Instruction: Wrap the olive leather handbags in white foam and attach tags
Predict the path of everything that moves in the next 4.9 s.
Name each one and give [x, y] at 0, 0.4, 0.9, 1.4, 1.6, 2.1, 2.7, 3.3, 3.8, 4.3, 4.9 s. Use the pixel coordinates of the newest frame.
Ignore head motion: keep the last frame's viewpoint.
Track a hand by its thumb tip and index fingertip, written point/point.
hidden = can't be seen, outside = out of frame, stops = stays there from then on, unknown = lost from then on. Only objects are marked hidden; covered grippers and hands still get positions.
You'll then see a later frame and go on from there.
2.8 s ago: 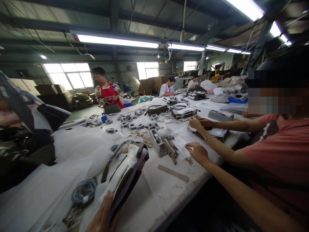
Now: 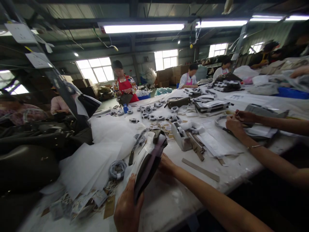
olive handbag wrapped in white foam: [147, 161] [156, 156] [180, 181] [176, 182] [175, 182] [175, 179] [179, 180] [181, 182] stops
narrow white foam strip: hidden hidden [163, 160] [157, 158] [155, 157] [151, 150] [152, 171] [172, 205] [174, 211] [172, 206] [180, 223]
left hand: [139, 191]/[132, 177] [148, 183]/[144, 169] [170, 210]/[175, 198] [172, 212]/[177, 200] [172, 212]/[177, 199] [177, 209]/[181, 198] [177, 212]/[181, 200] [174, 217]/[176, 206] [173, 216]/[177, 202] [174, 218]/[179, 204] [176, 215]/[179, 202]
right hand: [155, 163]/[150, 160] [159, 198]/[158, 179] [168, 187]/[164, 187] unknown

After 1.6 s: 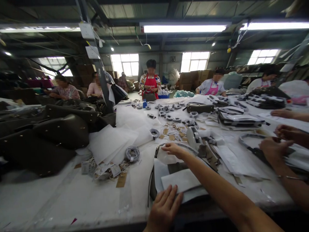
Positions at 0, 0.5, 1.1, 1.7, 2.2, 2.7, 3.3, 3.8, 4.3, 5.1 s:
olive handbag wrapped in white foam: [184, 179] [185, 176] [188, 179] [190, 181] [190, 182] [190, 181] [190, 183] [192, 183] [193, 183] [195, 188]
narrow white foam strip: [167, 153] [165, 145] [167, 161] [180, 194] [180, 200] [178, 197] [184, 213] [189, 224] outside outside
left hand: [177, 202]/[183, 194] [182, 201]/[188, 194] [182, 204]/[187, 197] [178, 207]/[181, 200] [177, 207]/[183, 196] [177, 208]/[185, 199] [179, 207]/[184, 196] [178, 207]/[185, 196] [174, 205]/[183, 196] [176, 209]/[184, 200]
right hand: [161, 148]/[162, 150] [157, 148]/[160, 149] [168, 165]/[166, 165] [191, 205]/[184, 206] outside/[184, 229] [168, 170]/[167, 172] outside/[188, 229] outside outside [191, 225]/[188, 216]

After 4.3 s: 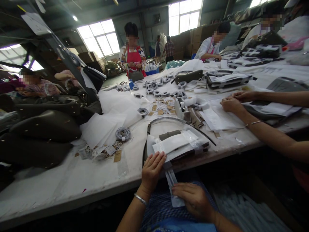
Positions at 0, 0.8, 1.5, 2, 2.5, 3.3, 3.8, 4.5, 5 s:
narrow white foam strip: [172, 180] [169, 184] [169, 185] [169, 184] [170, 170] [161, 153] stops
right hand: [184, 193]/[173, 194] [170, 173]/[168, 168] [171, 160]/[168, 162] [176, 189]/[168, 187] [171, 166]/[165, 169] [160, 146]/[161, 143] [184, 107]/[184, 107] [184, 103]/[185, 104] [191, 118]/[192, 122]

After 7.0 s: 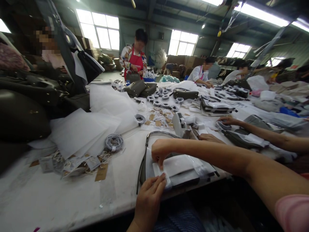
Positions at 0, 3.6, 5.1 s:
olive handbag wrapped in white foam: [178, 168] [171, 169] [167, 170]
coiled strap in plastic wrap: [113, 142] [113, 142] [114, 134]
left hand: [162, 187]/[167, 181] [142, 161]/[141, 156] [124, 141]/[120, 139]
right hand: [161, 170]/[161, 163] [202, 163]/[202, 154] [155, 176]/[153, 159]

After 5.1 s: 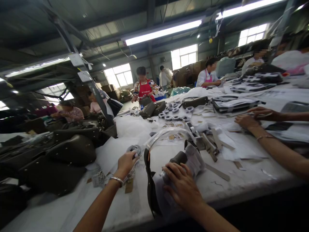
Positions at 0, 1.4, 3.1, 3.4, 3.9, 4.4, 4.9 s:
olive handbag wrapped in white foam: [176, 177] [178, 182] [169, 187] [165, 181] [172, 188] [178, 196] [184, 192]
coiled strap in plastic wrap: [134, 152] [149, 159] [149, 167] [148, 162] [161, 150] [166, 149] [171, 150]
left hand: [141, 156]/[139, 155] [153, 151]/[158, 146] [157, 148]/[159, 153] [155, 146]/[158, 152] [159, 146]/[161, 149] [161, 146]/[159, 144] [170, 151]/[165, 141]
right hand: [166, 183]/[162, 168] [188, 143]/[192, 133] unknown

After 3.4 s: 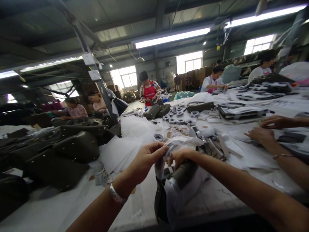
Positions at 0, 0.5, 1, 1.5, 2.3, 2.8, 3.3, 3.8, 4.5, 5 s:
olive handbag wrapped in white foam: [179, 184] [186, 191] [192, 201] [198, 197] [190, 182] [189, 182] [184, 188] [186, 194] [182, 194] [185, 199]
coiled strap in plastic wrap: [161, 162] [173, 152] [179, 150] [182, 152] [171, 145] [170, 149] [174, 151] [182, 159] [187, 156] [188, 160]
brown cardboard strip: [230, 182] [230, 182] [230, 182] [230, 182] [216, 172] [222, 171] [192, 164] [192, 169] [190, 166] [189, 167]
left hand: [169, 147]/[170, 153] [173, 147]/[173, 150] [174, 148]/[171, 146] [185, 153]/[177, 143] [173, 144]/[163, 134] [171, 145]/[164, 137] [174, 151]/[169, 141] [182, 159]/[180, 150] [180, 156]/[161, 135] [182, 160]/[181, 153]

